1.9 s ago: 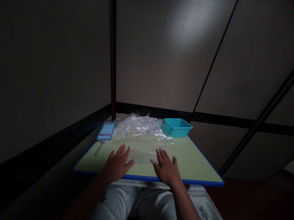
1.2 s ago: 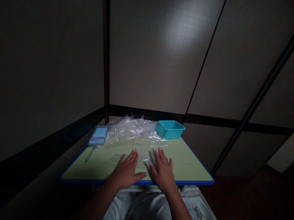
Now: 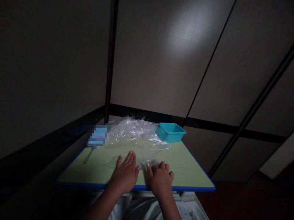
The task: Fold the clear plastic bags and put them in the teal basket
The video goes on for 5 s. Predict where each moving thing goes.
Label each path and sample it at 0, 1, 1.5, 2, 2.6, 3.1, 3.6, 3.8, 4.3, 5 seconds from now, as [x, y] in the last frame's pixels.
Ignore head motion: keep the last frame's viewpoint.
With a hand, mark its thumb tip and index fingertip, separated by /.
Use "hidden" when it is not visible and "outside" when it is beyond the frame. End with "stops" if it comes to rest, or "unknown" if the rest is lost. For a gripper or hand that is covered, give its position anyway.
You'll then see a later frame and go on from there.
clear plastic bag: [137, 163] [138, 161] [134, 158] [126, 156] [128, 155] [124, 155] [122, 158] [123, 159] [123, 161] [127, 161]
left hand: [139, 168]/[137, 156] [139, 176]/[139, 157] [141, 173]/[144, 156] [139, 175]/[147, 156] [139, 172]/[143, 154] [112, 150]/[114, 149] unknown
right hand: [149, 164]/[153, 172] [142, 159]/[140, 158] [138, 156]/[136, 152] [128, 159]/[131, 149] [134, 155]/[136, 148] [132, 160]/[134, 146] [126, 164]/[127, 149] [130, 166]/[133, 149] [131, 166]/[132, 150] [128, 167]/[130, 151]

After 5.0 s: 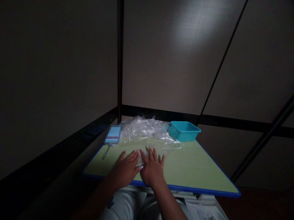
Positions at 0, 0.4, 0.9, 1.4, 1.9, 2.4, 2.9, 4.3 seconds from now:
left hand: [140, 168]/[142, 155] [139, 169]/[141, 156] [141, 174]/[142, 157] [139, 174]/[142, 157] [149, 171]/[154, 157] [149, 166]/[151, 157] [141, 163]/[143, 153] [132, 163]/[135, 150]
right hand: [141, 165]/[142, 150] [142, 164]/[142, 150] [144, 167]/[142, 154] [145, 175]/[143, 162] [144, 176]/[143, 163] [143, 176]/[143, 165] [143, 176]/[143, 163] [135, 164]/[138, 152]

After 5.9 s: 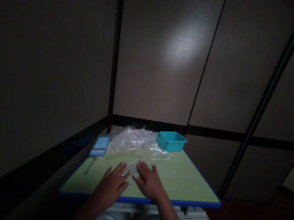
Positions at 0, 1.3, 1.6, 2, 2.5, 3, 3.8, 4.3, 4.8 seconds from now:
clear plastic bag: [132, 170] [125, 170] [124, 169] [127, 170] [127, 171] [126, 171] [124, 171] stops
left hand: [128, 183]/[132, 173] [119, 178]/[123, 167] [120, 178]/[121, 168] [119, 177]/[122, 169] [119, 178]/[121, 169] [118, 178]/[121, 169] [118, 180]/[124, 172] [118, 180]/[124, 173] [120, 181]/[125, 169]
right hand: [137, 176]/[138, 164] [123, 179]/[123, 166] [123, 179]/[123, 166] [128, 162]/[126, 162] [127, 164]/[125, 164] [125, 164]/[123, 164] [122, 165]/[120, 166] [121, 165]/[122, 161] [124, 157]/[123, 156]

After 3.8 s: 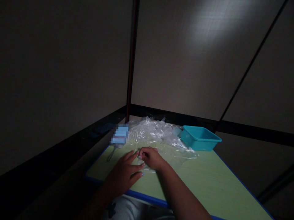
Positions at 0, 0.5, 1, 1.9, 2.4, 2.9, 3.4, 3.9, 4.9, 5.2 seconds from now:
clear plastic bag: [145, 165] [145, 165] [144, 164] [143, 164] [147, 164] [148, 164] [150, 164] [150, 164] [157, 165] [157, 164]
left hand: [140, 174]/[145, 166] [140, 174]/[145, 166] [141, 175]/[146, 163] [142, 176]/[146, 169] [141, 175]/[146, 166] [141, 174]/[146, 166] [141, 173]/[145, 166] [141, 173]/[145, 166] [164, 168]/[167, 165] [163, 166]/[166, 162]
right hand: [142, 157]/[141, 158] [141, 157]/[142, 153] [144, 149]/[143, 148] [144, 161]/[146, 148] [149, 188]/[151, 166] [150, 189]/[153, 167] [150, 192]/[155, 169] [150, 192]/[155, 170] stops

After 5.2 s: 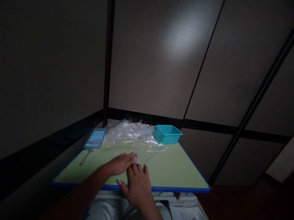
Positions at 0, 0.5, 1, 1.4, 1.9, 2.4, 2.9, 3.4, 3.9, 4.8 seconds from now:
right hand: [120, 181]/[128, 166] [121, 181]/[127, 166] [121, 181]/[127, 166] [121, 182]/[127, 167] [121, 189]/[127, 168] [124, 181]/[131, 164] unknown

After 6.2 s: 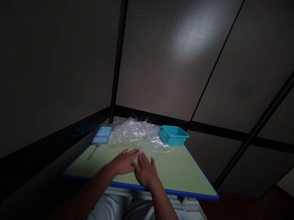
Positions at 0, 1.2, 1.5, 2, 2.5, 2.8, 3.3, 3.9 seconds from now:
left hand: [134, 168]/[140, 152] [134, 164]/[139, 154] [135, 166]/[135, 153] stops
right hand: [136, 162]/[139, 153] [136, 162]/[140, 151] [136, 161]/[140, 152] [158, 152]/[153, 145] [162, 147]/[153, 148] [160, 149]/[152, 149] [147, 150]/[142, 152] [142, 152]/[139, 158]

